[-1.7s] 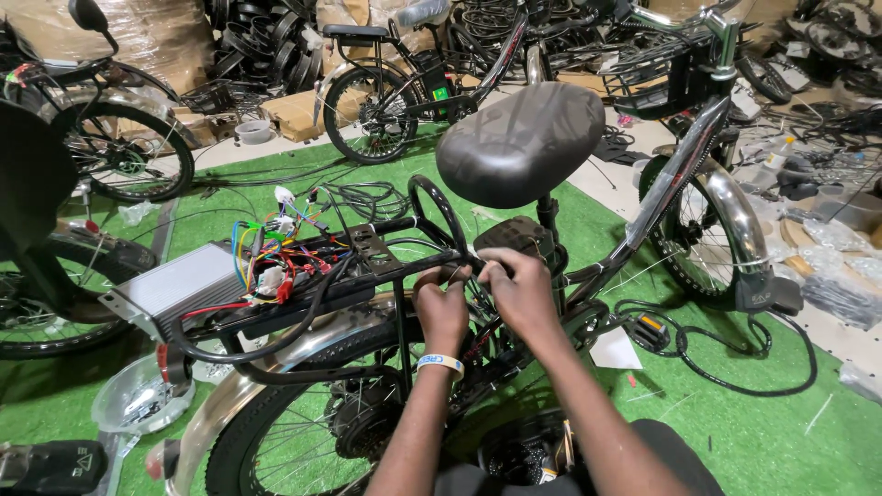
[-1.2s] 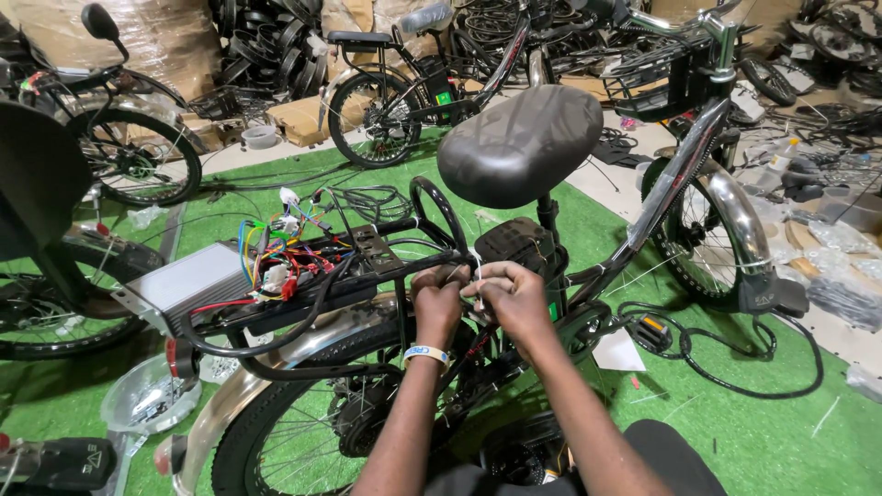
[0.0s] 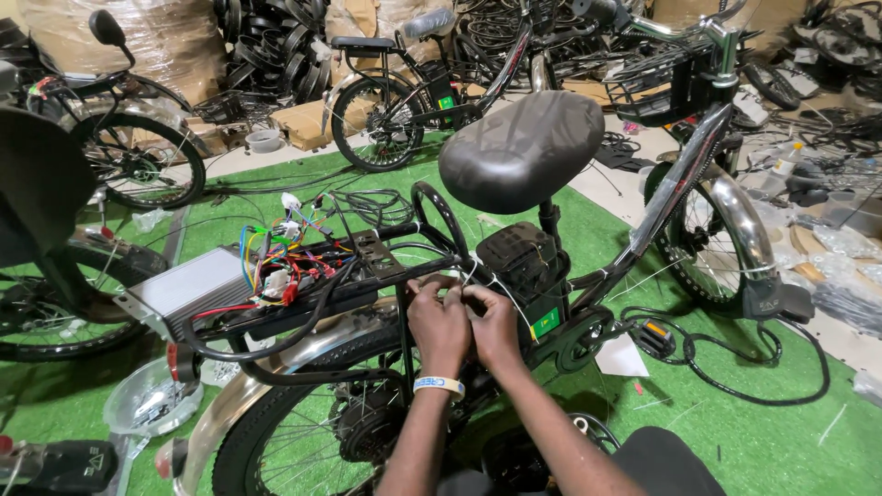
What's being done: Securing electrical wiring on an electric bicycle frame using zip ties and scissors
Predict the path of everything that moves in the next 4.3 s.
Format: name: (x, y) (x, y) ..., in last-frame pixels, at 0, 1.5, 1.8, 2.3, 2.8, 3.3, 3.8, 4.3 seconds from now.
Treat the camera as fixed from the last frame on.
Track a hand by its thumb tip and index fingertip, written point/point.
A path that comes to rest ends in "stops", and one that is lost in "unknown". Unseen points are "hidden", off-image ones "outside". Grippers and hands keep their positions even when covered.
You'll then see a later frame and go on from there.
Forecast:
white zip tie: (462, 285) (479, 296) (480, 296) (479, 294) (480, 293) (476, 291) (472, 290) (469, 293)
left hand: (452, 295)/(458, 284) (469, 292)/(469, 300) (471, 293)/(470, 303) (473, 292)/(470, 302) (474, 294)/(473, 304) (473, 297)/(484, 304) (468, 306)/(473, 305) (475, 311)/(480, 317)
right hand: (464, 307)/(454, 296) (474, 301)/(476, 293) (475, 303)/(475, 297) (476, 303)/(479, 296) stops

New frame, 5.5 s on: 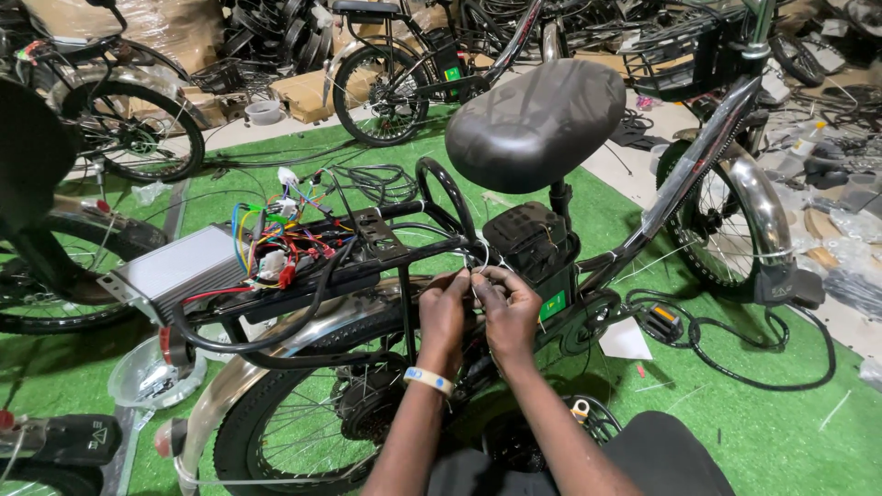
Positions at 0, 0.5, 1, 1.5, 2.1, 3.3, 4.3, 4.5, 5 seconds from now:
white zip tie: (467, 267) (471, 278) (470, 290) (474, 286) (474, 286) hidden hidden hidden hidden
left hand: (468, 279)/(475, 280) (471, 299)/(475, 309) (471, 316)/(475, 320) (520, 325)/(519, 320) (561, 334)/(552, 330) (502, 273)/(476, 258) (496, 265)/(479, 254) (497, 264)/(475, 255) (493, 255)/(481, 246)
right hand: (475, 278)/(475, 272) (474, 267)/(474, 261) (481, 295)/(482, 284) (566, 314)/(588, 312) (569, 312)/(568, 302) (525, 248)/(521, 235) (506, 250)/(505, 242) (518, 246)/(511, 237) (503, 246)/(495, 238)

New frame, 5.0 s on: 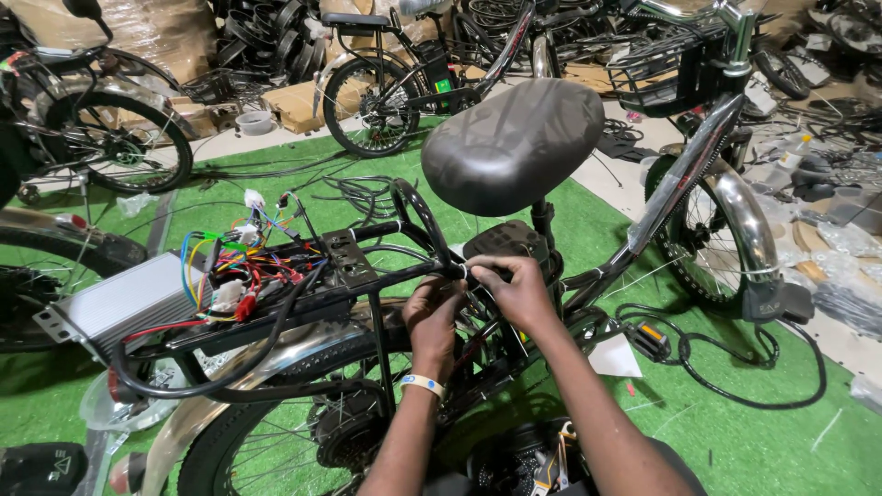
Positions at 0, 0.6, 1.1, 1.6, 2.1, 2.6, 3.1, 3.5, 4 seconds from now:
left hand: (467, 284)/(455, 273) (467, 287)/(446, 273) (470, 286)/(454, 274) (468, 285)/(459, 274) (461, 284)/(444, 266) (458, 285)/(445, 272) (442, 286)/(445, 284) stops
right hand: (477, 275)/(469, 265) (481, 273)/(469, 268) (480, 272)/(469, 268) (476, 276)/(467, 263) (475, 280)/(462, 268) (471, 275)/(456, 265) (458, 319)/(457, 308) (439, 300)/(439, 289) (440, 293)/(439, 301)

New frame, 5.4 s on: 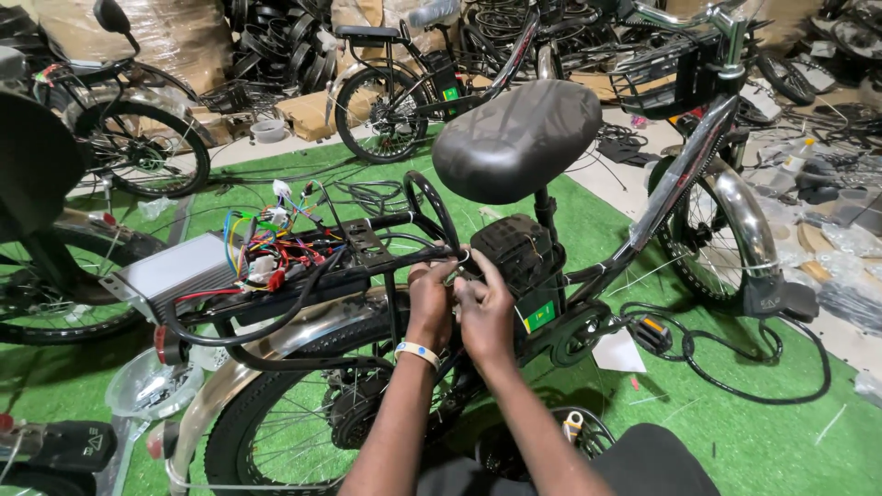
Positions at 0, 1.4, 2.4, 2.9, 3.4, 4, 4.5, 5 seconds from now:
left hand: (453, 261)/(447, 262) (450, 273)/(440, 263) (466, 273)/(457, 279) (458, 275)/(462, 281) (458, 262)/(472, 249) (459, 269)/(477, 255) (450, 280)/(455, 276) (451, 287)/(455, 291)
right hand: (460, 286)/(474, 251) (446, 278)/(444, 285) (455, 292)/(454, 284) (457, 284)/(450, 281) (458, 303)/(450, 302) (457, 295)/(446, 293) (480, 288)/(478, 285) (470, 259)/(460, 246)

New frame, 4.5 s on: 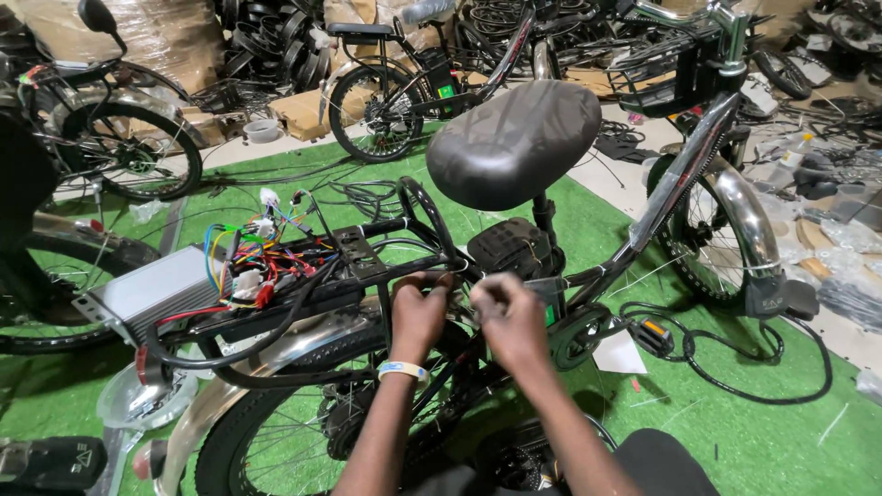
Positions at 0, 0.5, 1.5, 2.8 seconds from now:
red and grey scissors: hidden hidden (582, 464) (549, 445)
left hand: (444, 287)/(450, 283) (445, 295)/(450, 299) (451, 315)/(467, 325) (524, 407)/(517, 392)
right hand: (475, 296)/(473, 292) (465, 266)/(454, 253) (561, 340)/(581, 319) (551, 413)/(548, 436)

